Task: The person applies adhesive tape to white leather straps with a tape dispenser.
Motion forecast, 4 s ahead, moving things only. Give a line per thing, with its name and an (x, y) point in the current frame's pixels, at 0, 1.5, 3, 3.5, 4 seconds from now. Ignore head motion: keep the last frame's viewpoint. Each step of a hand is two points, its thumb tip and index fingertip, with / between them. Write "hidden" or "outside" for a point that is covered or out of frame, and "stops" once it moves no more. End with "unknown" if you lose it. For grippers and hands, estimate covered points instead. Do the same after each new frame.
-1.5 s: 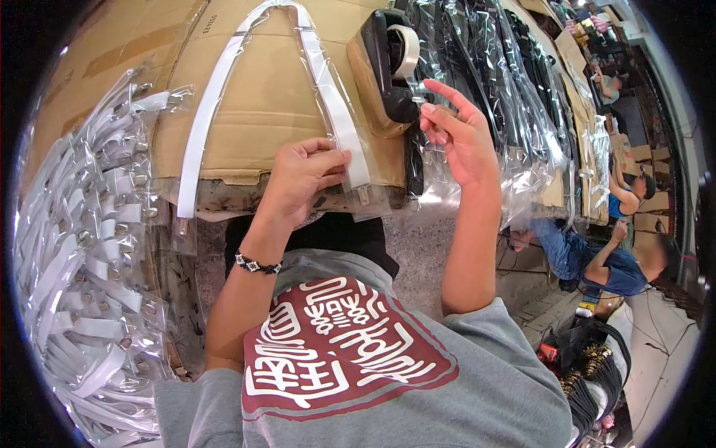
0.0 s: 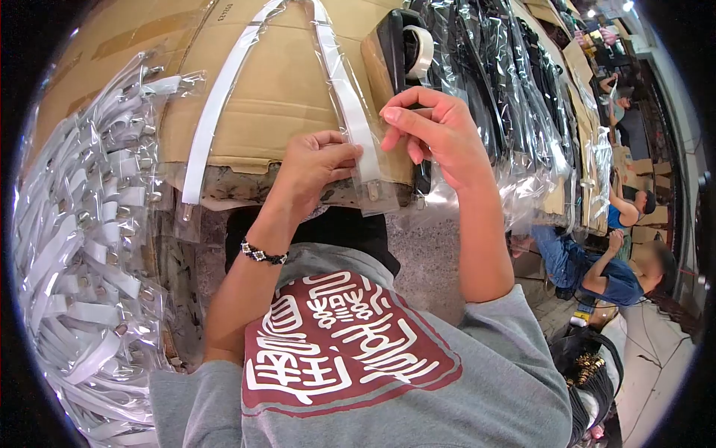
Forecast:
white Y-shaped strap in clear plastic sleeves: (341, 78) (351, 93) (353, 100) stops
piece of clear tape: (384, 115) (382, 225) (374, 244) stops
right hand: (392, 112)/(385, 110) (388, 226)/(383, 224) (391, 238)/(381, 241) (379, 241)/(374, 235) (377, 243)/(372, 236)

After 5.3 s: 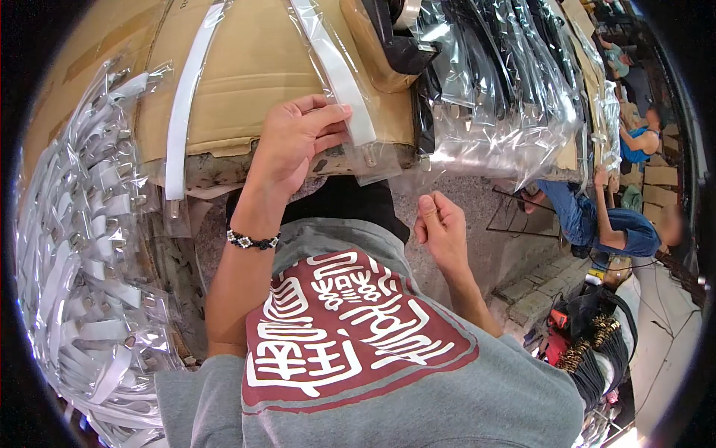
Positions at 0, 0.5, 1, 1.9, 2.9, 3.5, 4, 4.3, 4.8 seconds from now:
white Y-shaped strap in clear plastic sleeves: (328, 54) (334, 60) (331, 55) (317, 30) (319, 31) (319, 34) (315, 34) (316, 39) (309, 36)
piece of clear tape: hidden hidden hidden hidden (429, 41) (429, 49) (433, 62) (406, 75) (337, 81)
right hand: (420, 200)/(420, 216) (441, 206)/(436, 205) (445, 207)/(443, 221) (423, 37)/(433, 48) (440, 44)/(432, 46) (428, 56)/(430, 63) (427, 71)/(436, 73) (418, 75)/(413, 75) (339, 84)/(341, 81)

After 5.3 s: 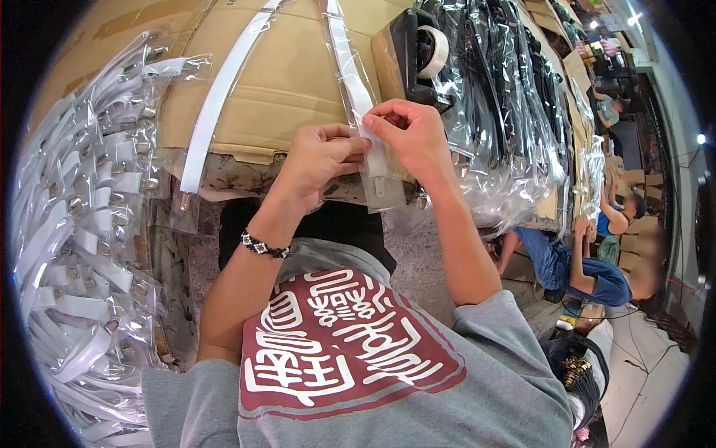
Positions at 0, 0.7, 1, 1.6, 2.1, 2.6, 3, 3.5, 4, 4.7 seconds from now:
white Y-shaped strap in clear plastic sleeves: (349, 72) (349, 71) (349, 72) (350, 73) (350, 74) (350, 73) (350, 72) (350, 72) (350, 72) (347, 38)
left hand: (366, 139)/(365, 140) (368, 138)/(365, 141) (368, 138)/(365, 140) (370, 138)/(365, 139) (368, 137)/(364, 140) (368, 137)/(364, 141) (367, 137)/(365, 140) (366, 137)/(363, 142) (368, 138)/(364, 141) (367, 87)/(356, 89)
right hand: (370, 123)/(371, 122) (373, 121)/(375, 120) (373, 121)/(376, 119) (374, 121)/(378, 107) (393, 117)/(386, 103) (380, 131)/(375, 111) (374, 138)/(372, 116) (376, 142)/(377, 113) (373, 147)/(379, 108) (427, 157)/(427, 138)

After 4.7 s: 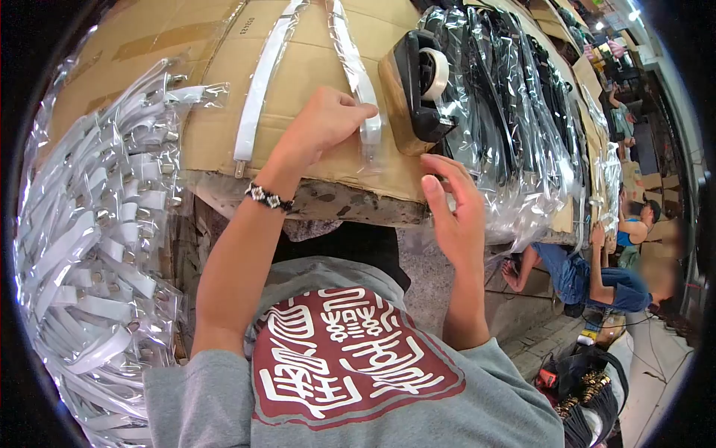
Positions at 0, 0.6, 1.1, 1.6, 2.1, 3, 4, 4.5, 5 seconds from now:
white Y-shaped strap in clear plastic sleeves: (354, 65) (352, 68) (352, 68) (355, 72) (356, 71) (363, 85) (366, 90) stops
piece of clear tape: hidden hidden (447, 101) (376, 126) (273, 177) (288, 123) (274, 136) stops
left hand: (373, 113)/(364, 114) (204, 183)/(201, 189) (238, 206)/(235, 220) (236, 201)/(231, 178) (243, 142)/(229, 145) (263, 144)/(264, 144) (265, 152)/(269, 153) stops
right hand: (429, 178)/(429, 160) (455, 111)/(458, 108) (454, 102)/(449, 99) (319, 214)/(303, 172) (286, 190)/(278, 180) (297, 129)/(292, 127) (280, 131)/(295, 109) (281, 134)/(299, 105) (282, 132)/(300, 107)

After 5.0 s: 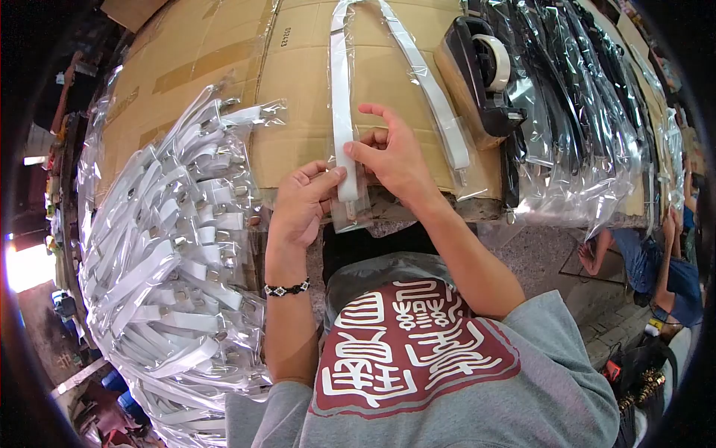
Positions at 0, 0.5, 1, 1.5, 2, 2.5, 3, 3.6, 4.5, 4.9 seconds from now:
left hand: (339, 169)/(344, 166) (344, 165)/(350, 160) (347, 162)/(352, 158) (351, 165)/(353, 161) (354, 166)/(355, 164) (356, 168)/(359, 164) stops
right hand: (350, 146)/(363, 115) (385, 224)/(375, 218) (384, 213)/(376, 224) (382, 217)/(382, 223) (386, 214)/(384, 227) (378, 225)/(378, 233) (379, 227)/(379, 235) (550, 116)/(542, 112) (496, 89)/(505, 93) (499, 91)/(509, 96)

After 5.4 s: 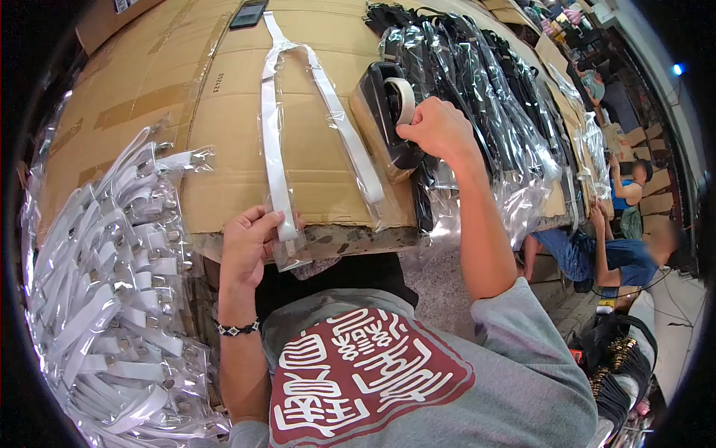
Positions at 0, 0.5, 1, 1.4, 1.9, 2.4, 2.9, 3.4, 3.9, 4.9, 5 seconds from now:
piece of clear tape: hidden hidden hidden hidden (410, 134) (427, 136) (417, 136) (424, 147) (425, 150) (424, 156) (423, 158)
right hand: (404, 132)/(422, 129) (410, 127)/(420, 123) (417, 116)/(431, 112) (416, 127)/(428, 114) (427, 148)/(429, 132) (447, 139)/(459, 138) (429, 134)/(430, 127) (436, 152)/(439, 147) (435, 158)/(439, 156) (430, 170)/(434, 169) (429, 172)/(430, 167)

